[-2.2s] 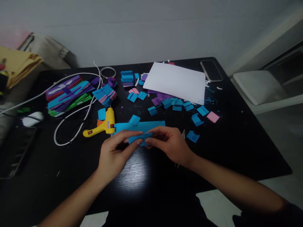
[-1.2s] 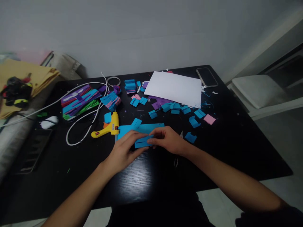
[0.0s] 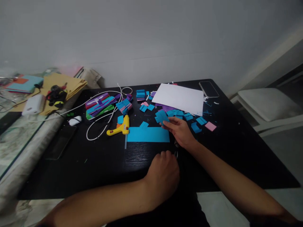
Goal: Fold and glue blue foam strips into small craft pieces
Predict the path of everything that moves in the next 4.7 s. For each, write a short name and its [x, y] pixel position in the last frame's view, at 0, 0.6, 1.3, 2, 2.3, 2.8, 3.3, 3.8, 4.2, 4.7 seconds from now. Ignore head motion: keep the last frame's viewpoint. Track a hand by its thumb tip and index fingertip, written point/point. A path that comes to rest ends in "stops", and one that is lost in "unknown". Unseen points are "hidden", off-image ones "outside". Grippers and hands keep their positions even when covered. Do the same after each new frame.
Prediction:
black-handled scissors: [176, 152] [155, 145] [143, 134] [141, 140] [141, 140] [142, 138] [142, 138] [132, 124] [129, 127] [131, 128]
folded blue foam piece: [162, 117] [174, 106] [164, 117] [157, 127] [158, 126] [158, 126] [164, 126] [153, 128] [148, 135] [150, 138]
left hand: [175, 170]/[171, 171] [143, 155]/[145, 150] [134, 142]/[133, 138] [131, 142]/[134, 138] [131, 143]/[135, 140] [132, 141]/[134, 141] [135, 142]/[132, 145] [147, 140]/[142, 138] stops
right hand: [163, 122]/[165, 120] [174, 112]/[175, 112] [164, 122]/[166, 120] [160, 132]/[161, 127] [160, 132]/[162, 126] [160, 131]/[163, 125] [160, 130]/[162, 125] [156, 132]/[158, 132] [152, 137]/[155, 139] [152, 137]/[150, 139]

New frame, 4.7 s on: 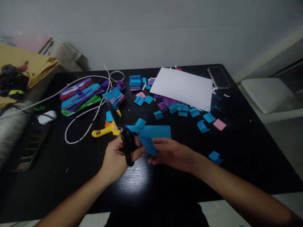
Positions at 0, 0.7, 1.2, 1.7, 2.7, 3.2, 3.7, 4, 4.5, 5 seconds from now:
black-handled scissors: [123, 130] [128, 126] [137, 140] [138, 143] [140, 141] [140, 139] [133, 127] [125, 127] [133, 133] [141, 139]
folded blue foam piece: [148, 144] [162, 122] [166, 126] [165, 131] [164, 129] [169, 125] [153, 134] [149, 144] [158, 135] [163, 129]
small blue foam square: hidden hidden hidden hidden hidden [159, 134] [151, 150] stops
left hand: [145, 148]/[138, 146] [132, 143]/[122, 143] [131, 146]/[128, 141] [130, 147]/[130, 144] [130, 146]/[130, 148] [131, 146]/[129, 151] [142, 144]/[138, 144] [146, 147]/[140, 144] unknown
right hand: [152, 145]/[149, 145] [166, 124]/[167, 122] [168, 129]/[172, 124] [165, 135]/[169, 128] [167, 134]/[168, 128] [167, 131]/[169, 127] [162, 135]/[164, 130] [149, 152]/[152, 144] [157, 137]/[159, 132] [162, 132]/[164, 126]

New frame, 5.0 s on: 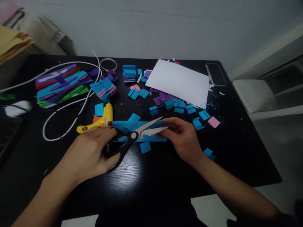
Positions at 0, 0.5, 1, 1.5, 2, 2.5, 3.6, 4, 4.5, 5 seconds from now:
black-handled scissors: [134, 136] [134, 136] [135, 136] [135, 135] [134, 135] [134, 135] [135, 134] [128, 127] [131, 131] [135, 135]
left hand: [118, 147]/[114, 145] [117, 148]/[115, 146] [117, 149]/[116, 146] [117, 146]/[115, 145] [117, 146]/[115, 146] [117, 145]/[115, 146] [121, 145]/[116, 147] [116, 141]/[112, 144] [121, 144]/[114, 144] [120, 147]/[117, 147]

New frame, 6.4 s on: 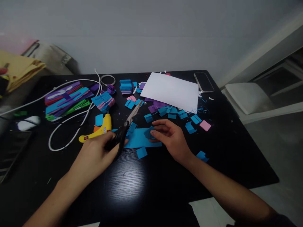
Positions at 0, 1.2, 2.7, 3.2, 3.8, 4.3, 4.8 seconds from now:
black-handled scissors: [126, 124] [143, 125] stops
folded blue foam piece: [150, 133] [140, 141] [155, 145] [154, 153] [172, 139] [170, 127] hidden
small blue foam square: [142, 153] [142, 153] [142, 153] [138, 164] [146, 155] stops
small blue foam square: hidden hidden [130, 156] [127, 166] [136, 158] stops
left hand: [123, 141]/[117, 145] [139, 140]/[138, 136] [137, 157]/[140, 152] [132, 164]/[136, 164] [132, 163]/[134, 145] [98, 132]/[100, 123] [98, 137]/[100, 129]
right hand: [149, 132]/[152, 125] [141, 150]/[144, 143] [144, 148]/[142, 147] [158, 163]/[151, 157] [176, 147]/[168, 139] [173, 128]/[165, 124] [129, 107]/[130, 100]

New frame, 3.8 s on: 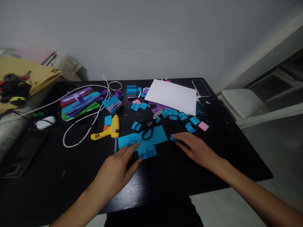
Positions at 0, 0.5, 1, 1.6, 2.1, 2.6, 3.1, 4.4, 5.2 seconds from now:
yellow hot glue gun: [111, 129] [115, 127] [113, 128] [105, 126] [118, 148] [122, 151] [124, 150] hidden [106, 138]
folded blue foam piece: [174, 137] [173, 127] hidden hidden hidden hidden hidden hidden hidden
small blue foam hinge piece: [135, 107] [135, 107] [135, 107] [149, 118] [163, 137] stops
left hand: [139, 158]/[140, 142] [108, 131]/[109, 123] [108, 135]/[110, 127] [109, 132]/[114, 131] [119, 151]/[113, 156] [124, 154]/[118, 159] [126, 153]/[124, 157] unknown
right hand: [178, 144]/[171, 138] [174, 127]/[168, 124] [135, 110]/[135, 103] [148, 121]/[144, 115] [155, 160]/[148, 155] stops

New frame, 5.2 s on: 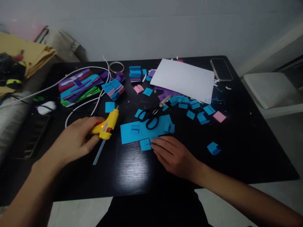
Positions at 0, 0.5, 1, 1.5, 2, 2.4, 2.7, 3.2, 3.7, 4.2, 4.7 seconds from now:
yellow hot glue gun: [107, 126] [113, 123] stops
small blue foam square: [145, 145] [145, 145] [144, 145] [138, 144] [141, 147] [142, 148] [142, 149] hidden hidden hidden [142, 152]
small blue foam hinge piece: [169, 127] [168, 128] [149, 142] [146, 142] [148, 143] [148, 144] [148, 143] [148, 143] [148, 143] [146, 145] [147, 149]
left hand: [99, 132]/[104, 122] [103, 125]/[110, 116] [146, 151]/[148, 144] [140, 149]/[140, 143] [144, 152]/[146, 146] [145, 152]/[147, 147] [144, 153]/[146, 147] [145, 151]/[148, 145] [143, 151]/[147, 145] [145, 149]/[144, 137] [144, 153]/[147, 145]
right hand: [158, 151]/[150, 147] [171, 132]/[170, 121] [155, 151]/[152, 141] [156, 148]/[153, 146] [156, 147]/[151, 146] [157, 147]/[149, 145] [156, 148]/[149, 146] [156, 149]/[149, 145] [154, 145]/[147, 140] [154, 146]/[150, 142] [151, 151]/[148, 147]

